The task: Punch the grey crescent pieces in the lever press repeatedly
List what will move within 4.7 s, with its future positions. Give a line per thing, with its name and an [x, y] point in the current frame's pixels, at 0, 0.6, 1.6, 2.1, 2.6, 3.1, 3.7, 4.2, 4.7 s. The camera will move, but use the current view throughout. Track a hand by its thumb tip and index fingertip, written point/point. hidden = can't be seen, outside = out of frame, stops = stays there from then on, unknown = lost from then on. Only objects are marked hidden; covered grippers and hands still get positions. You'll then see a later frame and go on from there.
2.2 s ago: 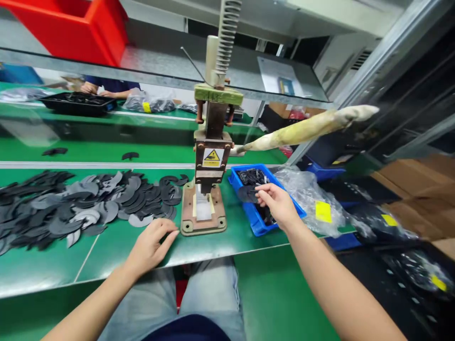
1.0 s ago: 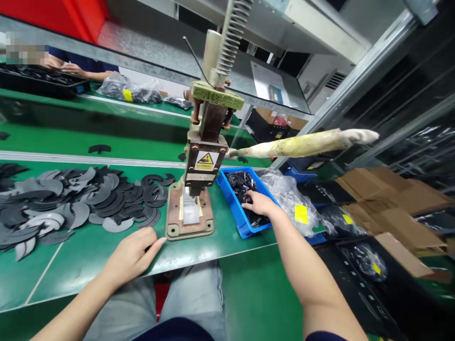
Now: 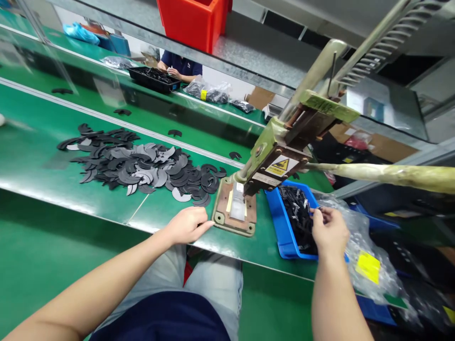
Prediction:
tape-wrapped press lever: [391, 175] [391, 175] [391, 175] [410, 169] [357, 226] [316, 229] [307, 225] [303, 224] [302, 223]
small black plastic strip: [314, 211] [218, 229] [225, 230] [239, 197] stops
left hand: [212, 223]/[201, 229] [210, 235]/[215, 227] [222, 235]/[222, 224] [234, 196]/[236, 195] [236, 199]/[239, 199] [236, 199]/[238, 195] [211, 171]/[213, 163] [224, 168]/[217, 171] [236, 189]/[228, 189]
right hand: [317, 211]/[318, 208] [221, 235]/[225, 220] [229, 242]/[232, 229] [394, 200]/outside [373, 216]/[345, 230] [317, 243]/[310, 241] [314, 250]/[305, 249] [322, 251]/[306, 253] [319, 250]/[309, 254]

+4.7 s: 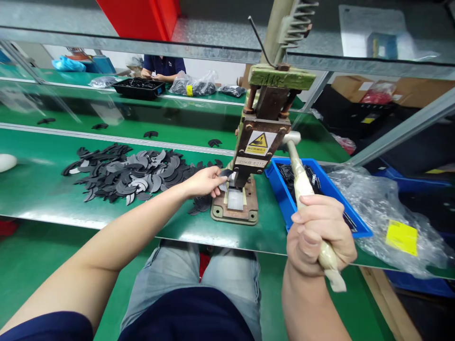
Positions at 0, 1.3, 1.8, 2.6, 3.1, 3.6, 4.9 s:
small black plastic strip: [235, 189] [235, 189] [235, 189] [235, 189] [235, 189] [235, 189] [224, 217]
grey crescent piece: [225, 175] [205, 192] [210, 190] [218, 185] [225, 182] [226, 183] [203, 216]
left hand: [229, 178]/[221, 180] [209, 213]/[206, 196] [199, 190]/[201, 188] [225, 186]/[218, 187] [231, 184]/[223, 183] [233, 184]/[225, 186] [210, 225]/[201, 219]

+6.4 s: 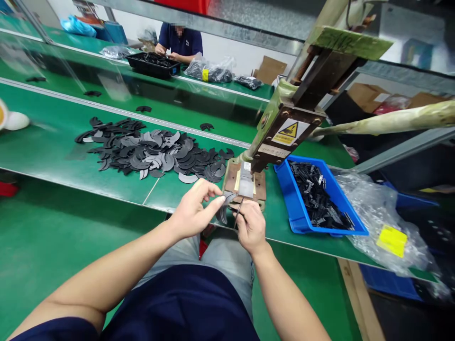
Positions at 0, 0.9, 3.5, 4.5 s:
small black plastic strip: [237, 212] [228, 218] hidden hidden
left hand: [223, 201]/[222, 199] [228, 213]/[225, 211] [218, 200]/[219, 196] [221, 223]/[226, 217]
right hand: [237, 214]/[232, 211] [235, 220]/[233, 216] [299, 196]/[297, 182] [232, 224]/[232, 219]

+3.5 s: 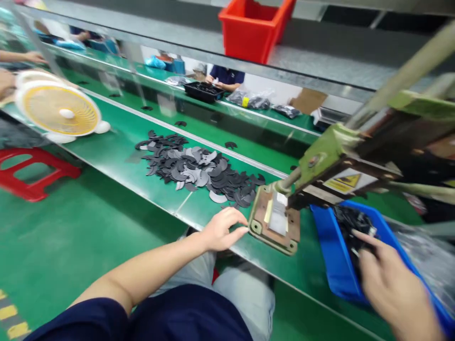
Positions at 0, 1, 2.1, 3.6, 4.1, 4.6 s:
tape-wrapped press lever: [430, 191] [430, 191] outside hidden hidden [388, 253]
small black plastic strip: hidden [249, 257] [276, 211] hidden hidden [274, 211]
left hand: [246, 232]/[248, 227] [247, 259]/[253, 253] [274, 210]/[276, 213] [216, 196]/[216, 188] [219, 193]/[219, 190] [253, 200]/[244, 199]
right hand: [344, 252]/[340, 232] [258, 263]/[258, 257] unknown

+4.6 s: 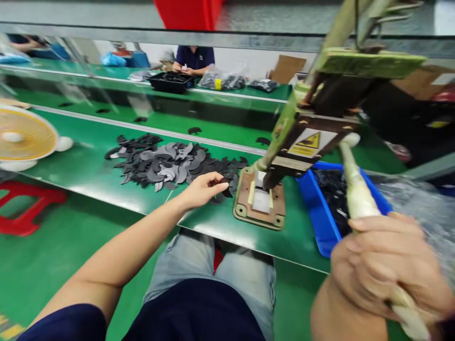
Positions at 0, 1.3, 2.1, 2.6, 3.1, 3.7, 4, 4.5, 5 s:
tape-wrapped press lever: [365, 208] hidden hidden [365, 211] [369, 215] [368, 213] [368, 213] [365, 211] [436, 181]
grey crescent piece: [226, 184] [256, 176] [214, 199] [211, 201] [237, 187] [251, 181] [251, 185] stops
left hand: [229, 184]/[223, 185] [267, 184]/[259, 184] [204, 202]/[202, 196] [215, 203]/[208, 204] [239, 191]/[228, 188] [257, 186]/[249, 183] [260, 185]/[250, 186] [261, 188]/[251, 187] [259, 183]/[253, 186]

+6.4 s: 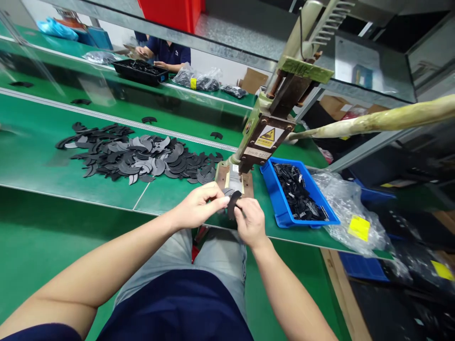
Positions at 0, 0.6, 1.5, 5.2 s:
left hand: [227, 198]/[219, 207] [234, 207]/[229, 200] [234, 213]/[228, 195] [216, 209]/[210, 210]
right hand: [235, 210]/[231, 208] [235, 213]/[231, 210] [235, 212]/[232, 207] [237, 332]/[237, 330]

